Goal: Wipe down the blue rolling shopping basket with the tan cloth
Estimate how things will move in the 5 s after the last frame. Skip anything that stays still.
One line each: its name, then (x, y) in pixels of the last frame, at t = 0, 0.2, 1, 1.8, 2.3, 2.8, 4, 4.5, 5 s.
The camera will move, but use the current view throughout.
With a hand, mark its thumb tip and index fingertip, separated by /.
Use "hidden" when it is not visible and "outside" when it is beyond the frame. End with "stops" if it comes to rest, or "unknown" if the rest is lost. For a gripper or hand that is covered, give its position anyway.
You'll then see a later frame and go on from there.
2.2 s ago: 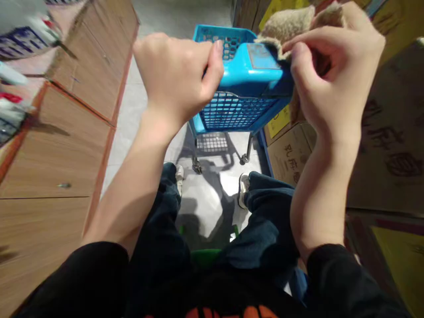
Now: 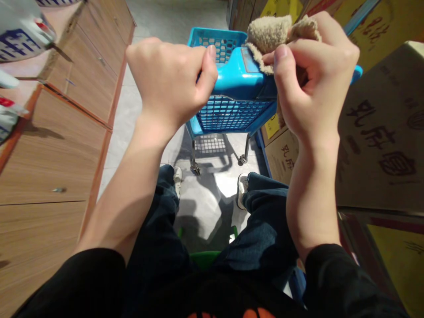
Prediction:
tan cloth: (278, 34) (284, 34) (275, 33) (274, 33) (272, 33) (273, 32) (277, 29) (276, 30) (269, 32)
left hand: (212, 51)/(197, 85) (211, 52)/(199, 84) (215, 51)/(204, 79) (216, 49)/(200, 80) (215, 47)/(201, 76) (216, 47)/(201, 78) (215, 49)/(201, 82) (215, 50)/(202, 81) (214, 50)/(202, 78)
right hand: (276, 49)/(264, 86) (281, 45)/(265, 81) (271, 52)/(255, 76) (267, 51)/(254, 76) (266, 55)/(247, 72) (268, 55)/(248, 69) (267, 56)/(252, 70) (268, 58)/(251, 72) (258, 64)/(241, 72)

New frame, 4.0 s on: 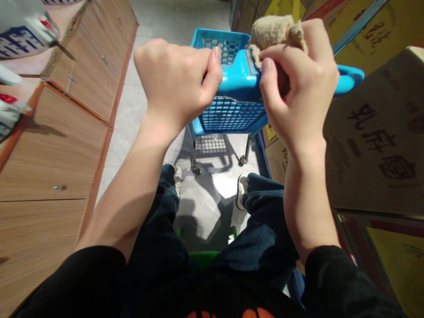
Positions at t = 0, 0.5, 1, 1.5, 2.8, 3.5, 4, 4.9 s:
tan cloth: (278, 34) (277, 35) (269, 37) (249, 40) (308, 37) (321, 48) (288, 37) (294, 37)
right hand: (267, 60)/(253, 73) (269, 61)/(252, 75) (259, 67)/(242, 74) (234, 86)/(225, 64) (309, 49)/(290, 57) (325, 43)/(304, 61) (277, 63)/(260, 67) (290, 59)/(272, 69)

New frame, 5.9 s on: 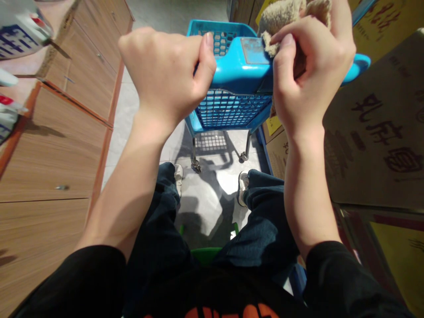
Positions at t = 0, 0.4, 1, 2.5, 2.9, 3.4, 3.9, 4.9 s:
tan cloth: (289, 18) (289, 18) (288, 20) (308, 17) (269, 20) (259, 20) (255, 21) (269, 19)
right hand: (286, 42)/(266, 55) (285, 42)/(266, 50) (289, 39)/(268, 48) (294, 44)/(287, 56) (265, 55)/(252, 61) (251, 57)/(244, 69) (249, 56)/(239, 61) (259, 45)/(252, 66)

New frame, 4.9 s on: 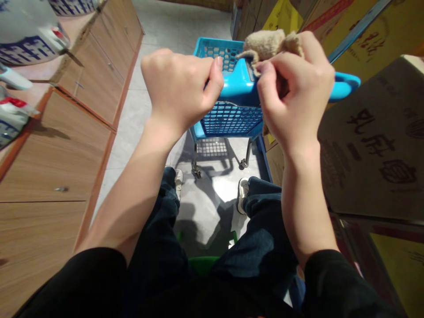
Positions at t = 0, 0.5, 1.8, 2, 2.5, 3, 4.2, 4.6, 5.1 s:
tan cloth: (271, 46) (286, 44) (288, 45) (276, 46) (279, 48) (278, 50) (299, 44) (298, 44) (300, 40)
right hand: (262, 66)/(255, 83) (275, 59)/(269, 80) (270, 70)/(264, 67) (267, 71)/(258, 79) (280, 61)/(268, 91) (279, 60)/(264, 88) (279, 61)/(272, 72) (281, 63)/(270, 72) (291, 59)/(277, 52)

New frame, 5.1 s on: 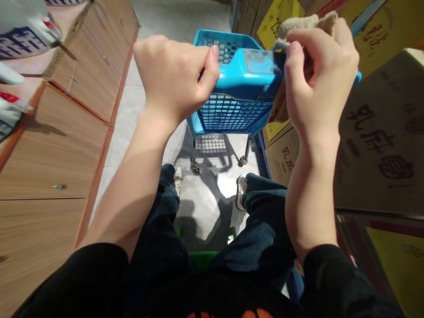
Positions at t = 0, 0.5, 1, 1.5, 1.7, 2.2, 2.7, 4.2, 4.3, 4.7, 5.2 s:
blue rolling shopping basket: (234, 95) (241, 97) (241, 97) (240, 107) (241, 110) (238, 96) (240, 102) (236, 113) (235, 113) (235, 113) (233, 118)
tan cloth: (301, 29) (274, 37) (268, 43) (259, 35) (251, 42) (208, 36) (189, 28) hidden (208, 43) (190, 45) (212, 47)
left hand: (217, 55)/(206, 79) (241, 72)/(252, 25) (249, 91)/(264, 62) (255, 63)/(275, 6) (260, 61)/(269, 29) (205, 35)/(229, 14) (190, 43)/(194, 15) unknown
right hand: (292, 50)/(278, 43) (274, 66)/outside (258, 60)/outside (249, 52)/(247, 42) (248, 55)/(242, 50) (249, 74)/(240, 45) (251, 95)/(247, 33) (250, 111)/(248, 53) (252, 109)/(249, 54) (251, 107)/(252, 58) (246, 112)/(252, 44)

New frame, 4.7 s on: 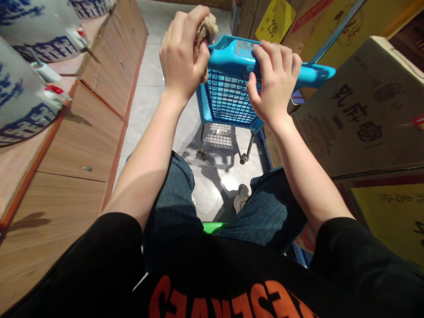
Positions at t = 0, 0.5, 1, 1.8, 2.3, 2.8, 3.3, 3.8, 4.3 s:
blue rolling shopping basket: (235, 81) (234, 84) (235, 99) (242, 89) (242, 86) (242, 84) (241, 82) (239, 83) (237, 84)
tan cloth: (205, 35) (219, 36) (249, 42) (291, 47) (289, 56) (294, 68) (293, 63) (291, 65) (280, 46)
left hand: (210, 51)/(218, 17) (214, 53)/(225, 21) (247, 74)/(272, 13) (233, 101)/(261, 52) (227, 105)/(254, 63) (223, 100)/(247, 52) (224, 98)/(244, 40) (222, 95)/(243, 37) (221, 104)/(244, 43)
right hand: (247, 77)/(246, 43) (243, 80)/(245, 32) (249, 81)/(246, 42) (286, 55)/(289, 59) (299, 60)/(289, 66) (304, 54)/(304, 71) (306, 55)/(294, 64) (308, 54)/(294, 65) (275, 63)/(268, 58)

